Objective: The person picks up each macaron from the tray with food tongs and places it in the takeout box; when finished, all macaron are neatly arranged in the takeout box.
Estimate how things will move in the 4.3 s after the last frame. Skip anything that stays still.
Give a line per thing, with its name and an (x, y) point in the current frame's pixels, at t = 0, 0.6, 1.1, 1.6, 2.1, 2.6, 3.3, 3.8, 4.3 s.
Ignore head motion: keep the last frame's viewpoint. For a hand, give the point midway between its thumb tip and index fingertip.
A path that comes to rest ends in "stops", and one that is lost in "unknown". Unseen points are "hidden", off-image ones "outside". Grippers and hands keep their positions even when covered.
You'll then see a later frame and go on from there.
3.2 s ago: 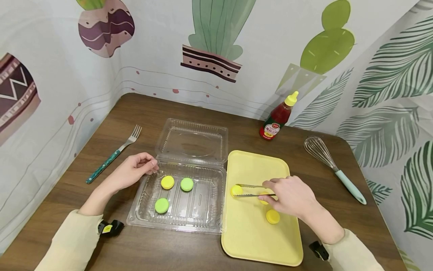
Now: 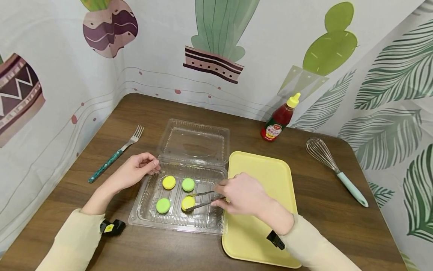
metal food tongs: (214, 197) (210, 199) (210, 199) (211, 199) (222, 192) (252, 182) (284, 192) (292, 201) (293, 205)
right hand: (217, 201) (214, 203) (213, 204) (212, 202) (223, 194) (253, 185) (284, 195) (292, 205) (293, 210)

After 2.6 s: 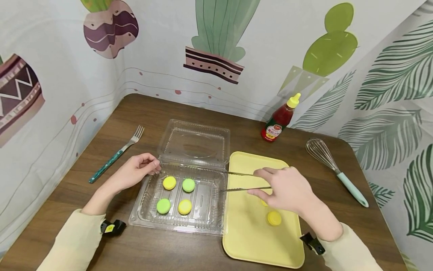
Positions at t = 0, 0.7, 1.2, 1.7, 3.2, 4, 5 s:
metal food tongs: (252, 182) (284, 193) (292, 201) (293, 205) (292, 200) (271, 183) (241, 180)
yellow macaron: (265, 202) (265, 202) (265, 202) (267, 199) (265, 196) (243, 180) (216, 181)
right hand: (253, 185) (285, 196) (293, 206) (294, 210) (293, 206) (274, 185) (247, 185)

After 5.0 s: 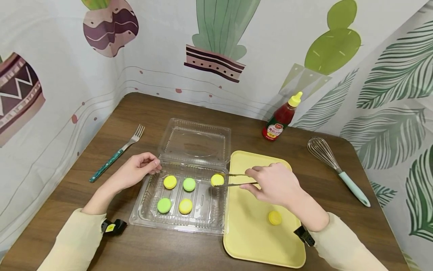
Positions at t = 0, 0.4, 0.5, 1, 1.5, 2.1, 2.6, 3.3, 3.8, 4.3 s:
metal food tongs: (242, 180) (235, 181) (234, 182) (230, 183) (230, 183) (230, 183) (230, 182) (244, 181) (270, 188) (289, 201)
yellow macaron: (217, 181) (211, 184) (209, 184) stops
right hand: (248, 184) (241, 187) (239, 188) (235, 188) (234, 188) (232, 188) (232, 189) (247, 184) (271, 191) (289, 205)

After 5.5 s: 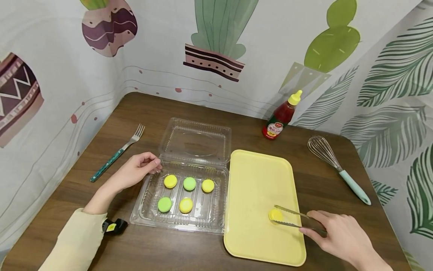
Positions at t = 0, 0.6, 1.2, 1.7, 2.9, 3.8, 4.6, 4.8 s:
metal food tongs: (304, 221) (306, 223) (306, 223) (304, 219) (288, 193) (248, 185) (230, 196) (229, 197)
yellow macaron: (275, 215) (275, 216) (275, 216) (275, 215) (258, 193) (222, 189) (207, 204) (206, 205)
right hand: (305, 225) (306, 226) (307, 226) (307, 225) (295, 200) (256, 191) (238, 201) (235, 202)

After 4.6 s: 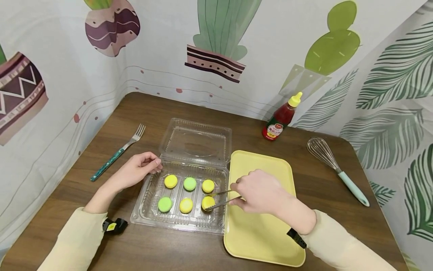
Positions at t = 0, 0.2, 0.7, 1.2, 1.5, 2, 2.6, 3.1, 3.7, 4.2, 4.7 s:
metal food tongs: (231, 196) (229, 197) (227, 198) (227, 198) (227, 197) (235, 194) (265, 176) (302, 169) (322, 178) (321, 187) (320, 191)
right hand: (238, 201) (235, 202) (234, 203) (232, 202) (232, 202) (238, 200) (265, 179) (298, 173) (320, 180) (321, 187) (320, 190)

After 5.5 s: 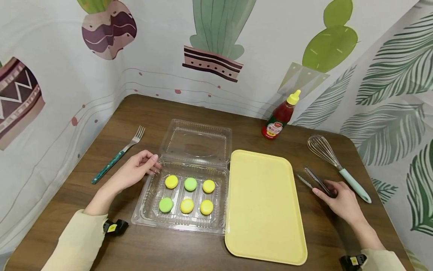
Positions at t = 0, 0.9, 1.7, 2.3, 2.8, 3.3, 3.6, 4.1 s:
metal food tongs: (321, 190) hidden (329, 195) stops
clear plastic takeout box with hinged lid: (189, 173) (189, 173) (189, 173) (190, 173) (191, 168) (193, 163) (193, 162) (192, 168)
left hand: (157, 161) (161, 133) (169, 130) (171, 130) (169, 122) (165, 114) (162, 114) (151, 124)
right hand: (322, 186) (275, 145) (238, 134) (232, 137) (235, 129) (238, 121) (241, 122) (245, 136)

